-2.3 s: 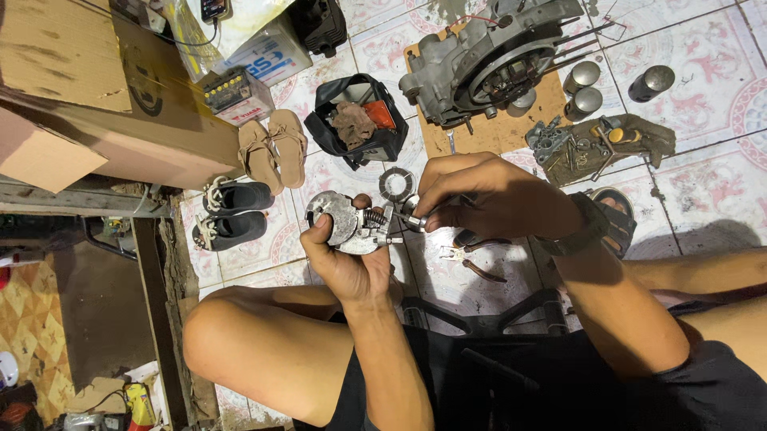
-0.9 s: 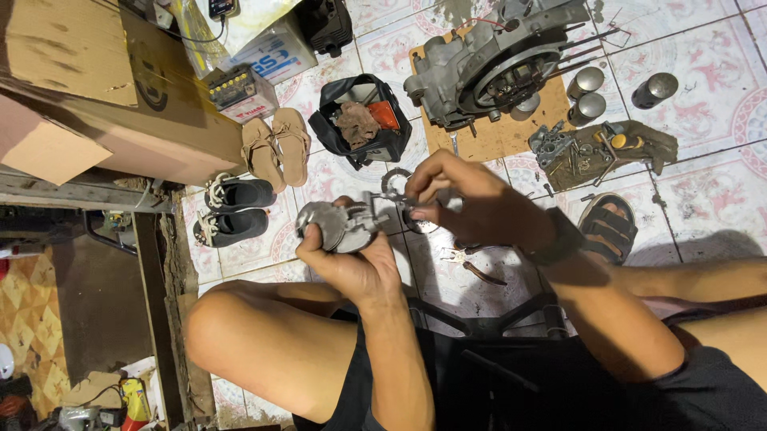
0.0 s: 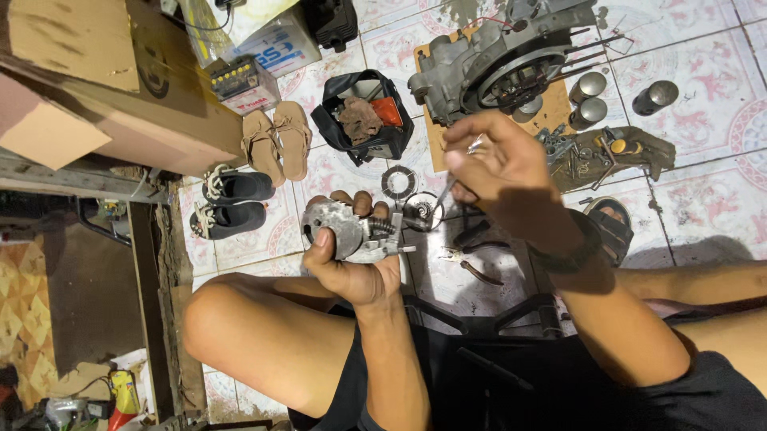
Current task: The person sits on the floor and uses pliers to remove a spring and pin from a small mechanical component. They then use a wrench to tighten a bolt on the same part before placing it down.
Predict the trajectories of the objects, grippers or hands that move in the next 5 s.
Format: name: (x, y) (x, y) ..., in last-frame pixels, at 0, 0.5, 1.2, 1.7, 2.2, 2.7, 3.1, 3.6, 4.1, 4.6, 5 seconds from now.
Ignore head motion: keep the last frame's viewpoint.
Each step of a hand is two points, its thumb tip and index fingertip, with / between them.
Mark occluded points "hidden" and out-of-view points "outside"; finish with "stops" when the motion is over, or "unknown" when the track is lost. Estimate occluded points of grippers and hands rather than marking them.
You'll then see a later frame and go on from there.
grey metal engine part with spring: (348, 232) (323, 224) (329, 222) (343, 235) (319, 222) (334, 226) (322, 226) (325, 221) (342, 227) (314, 222) (347, 231)
L-shaped steel socket wrench: (445, 192) (390, 202) (399, 193) (446, 200) (394, 211) (406, 194) (398, 203) (391, 192) (443, 194) (382, 201) (447, 190)
left hand: (327, 240)/(321, 215) (299, 227)/(305, 222) (299, 227)/(303, 220) (318, 239)/(321, 219) (289, 228)/(298, 226) (301, 233)/(308, 218) (289, 228)/(299, 226) (288, 225)/(298, 217) (316, 230)/(322, 210) (278, 226)/(289, 220) (310, 232)/(320, 213)
right hand: (451, 166)/(444, 152) (411, 237)/(394, 200) (413, 207)/(410, 219) (464, 173)/(446, 170) (410, 241)/(394, 205) (430, 178)/(414, 194) (423, 240)/(410, 208) (418, 203)/(407, 205) (462, 171)/(452, 173) (414, 244)/(395, 205) (462, 165)/(448, 172)

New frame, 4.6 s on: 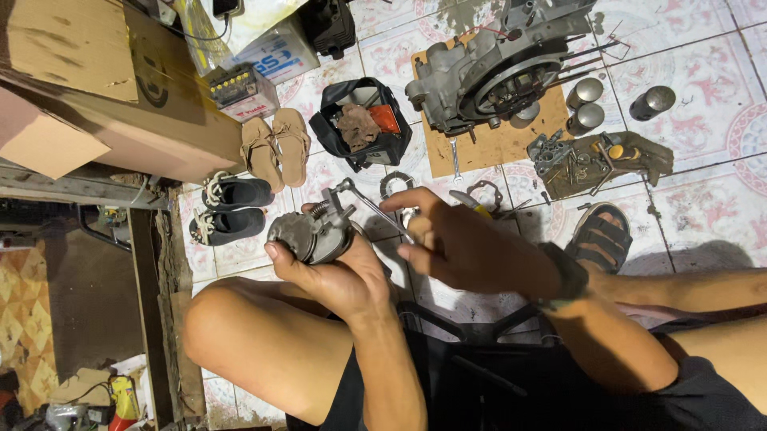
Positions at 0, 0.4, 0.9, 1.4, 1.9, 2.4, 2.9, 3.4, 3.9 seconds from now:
grey metal engine part with spring: (310, 233) (343, 242) (317, 229) (341, 222) (350, 228) (327, 224) (358, 227) (340, 229) (331, 227)
L-shaped steel socket wrench: (379, 212) (443, 201) (389, 208) (403, 189) (438, 194) (386, 201) (439, 192) (412, 198) (385, 197)
left hand: (274, 239)/(286, 232) (306, 244)/(317, 225) (290, 235)/(290, 229) (309, 221)/(319, 212) (326, 223)/(330, 216) (296, 226)/(304, 218) (324, 226)/(336, 213) (303, 233)/(314, 233) (296, 226)/(309, 223)
right hand: (410, 255)/(391, 215) (458, 177)/(444, 183) (407, 238)/(410, 236) (424, 196)/(426, 217) (459, 168)/(445, 174) (408, 226)/(404, 225) (454, 169)/(443, 184) (433, 223)/(413, 192) (406, 219)/(404, 222)

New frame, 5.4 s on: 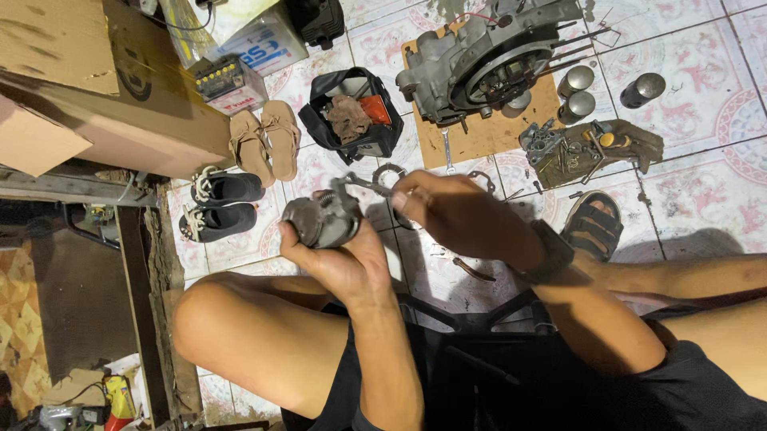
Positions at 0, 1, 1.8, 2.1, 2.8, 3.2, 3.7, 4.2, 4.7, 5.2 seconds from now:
grey metal engine part with spring: (321, 219) (313, 222) (339, 218) (318, 216) (322, 216) (326, 216) (328, 217) (341, 213) (346, 213) (350, 211)
L-shaped steel socket wrench: (378, 188) (379, 198) (408, 188) (386, 203) (383, 199) (384, 191) (382, 192) (396, 191) (399, 194) (412, 175)
left hand: (285, 223)/(297, 218) (285, 223)/(291, 215) (304, 220)/(314, 208) (289, 220)/(294, 208) (296, 218)/(298, 206) (297, 218)/(301, 205) (299, 217)/(305, 208) (312, 208)/(320, 201) (318, 205)/(325, 200) (320, 200)/(328, 196)
right hand: (410, 206)/(398, 207) (402, 239)/(398, 227) (430, 186)/(415, 193) (408, 249)/(391, 207) (396, 234)/(405, 235) (402, 205)/(383, 177) (398, 209)/(378, 177) (404, 193)/(390, 181) (409, 198)/(401, 199) (414, 198)/(407, 203)

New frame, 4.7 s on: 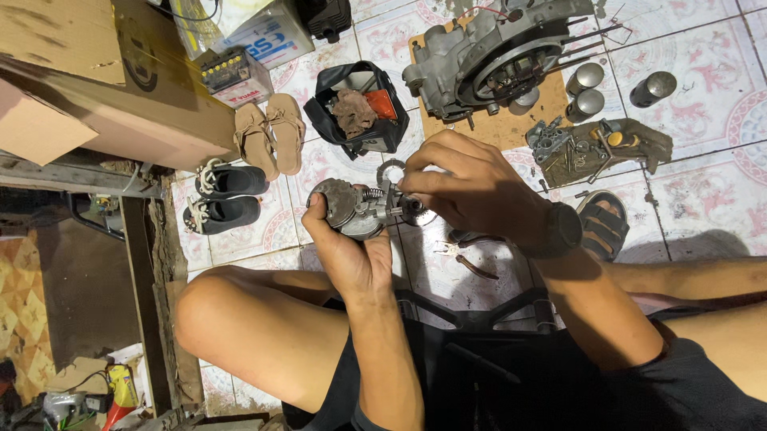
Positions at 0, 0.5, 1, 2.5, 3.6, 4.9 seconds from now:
L-shaped steel socket wrench: (404, 189) (418, 170) (410, 186) (412, 189) (410, 177) (413, 193)
right hand: (414, 193)/(406, 194) (419, 193)/(412, 198) (413, 195)/(412, 196) (417, 192)/(405, 190) (439, 182)/(415, 190) (421, 207)/(409, 201)

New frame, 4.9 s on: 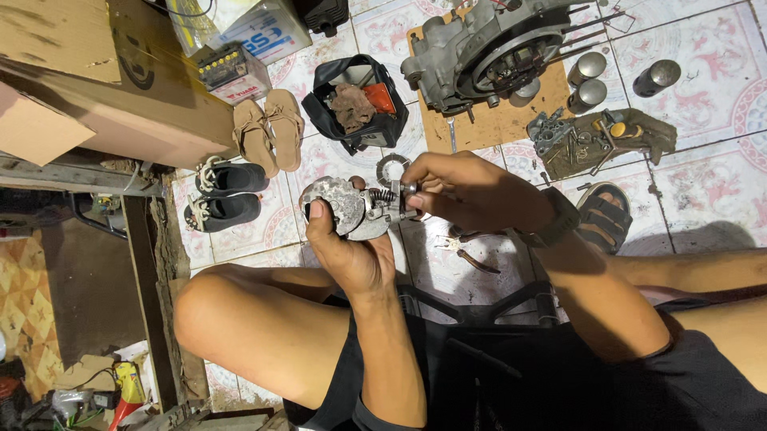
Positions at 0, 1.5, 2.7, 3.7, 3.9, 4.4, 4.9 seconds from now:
grey metal engine part with spring: (346, 207) (346, 211) (344, 225) (422, 188) (443, 183) (454, 183) (451, 159)
L-shaped steel socket wrench: (410, 189) (426, 183) (408, 216) hidden hidden hidden (562, 166)
left hand: (317, 204)/(327, 191) (315, 202)/(328, 192) (321, 222)/(323, 216) (394, 175)/(404, 174) (419, 169)/(428, 169) (433, 172)/(445, 172) (441, 166)/(424, 147)
right hand: (418, 204)/(407, 197) (410, 190)/(413, 199) (402, 230)/(411, 229) (542, 179)/(542, 183) (556, 174)/(557, 166) (559, 167)/(571, 162) (497, 159)/(477, 148)

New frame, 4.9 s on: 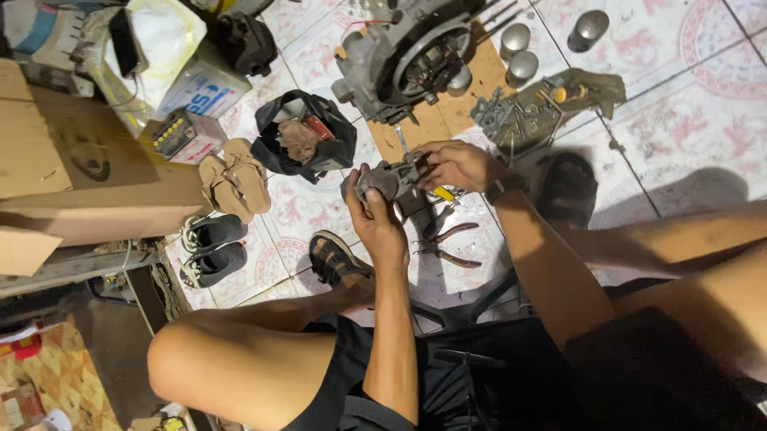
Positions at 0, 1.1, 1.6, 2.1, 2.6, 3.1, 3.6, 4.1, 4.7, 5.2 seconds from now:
grey metal engine part with spring: (386, 180) (418, 159) (417, 138) (417, 130) (417, 132) (413, 135) (408, 123) (404, 119) (400, 113) (397, 115)
left hand: (370, 195)/(353, 178) (407, 171)/(392, 167) (408, 156)/(397, 152) (405, 153)/(393, 148) (409, 157)/(395, 147) (404, 158)/(390, 152) (397, 143)/(387, 144) (396, 140)/(387, 144) (391, 134)/(382, 134) (387, 150)/(412, 151)
right hand: (434, 166)/(414, 159) (423, 160)/(426, 153) (418, 145)/(425, 142) (421, 141)/(425, 138) (422, 144)/(427, 134) (416, 141)/(423, 132) (416, 129)/(416, 134) (420, 120)/(418, 123) (426, 113)/(424, 113) (432, 140)/(428, 140)

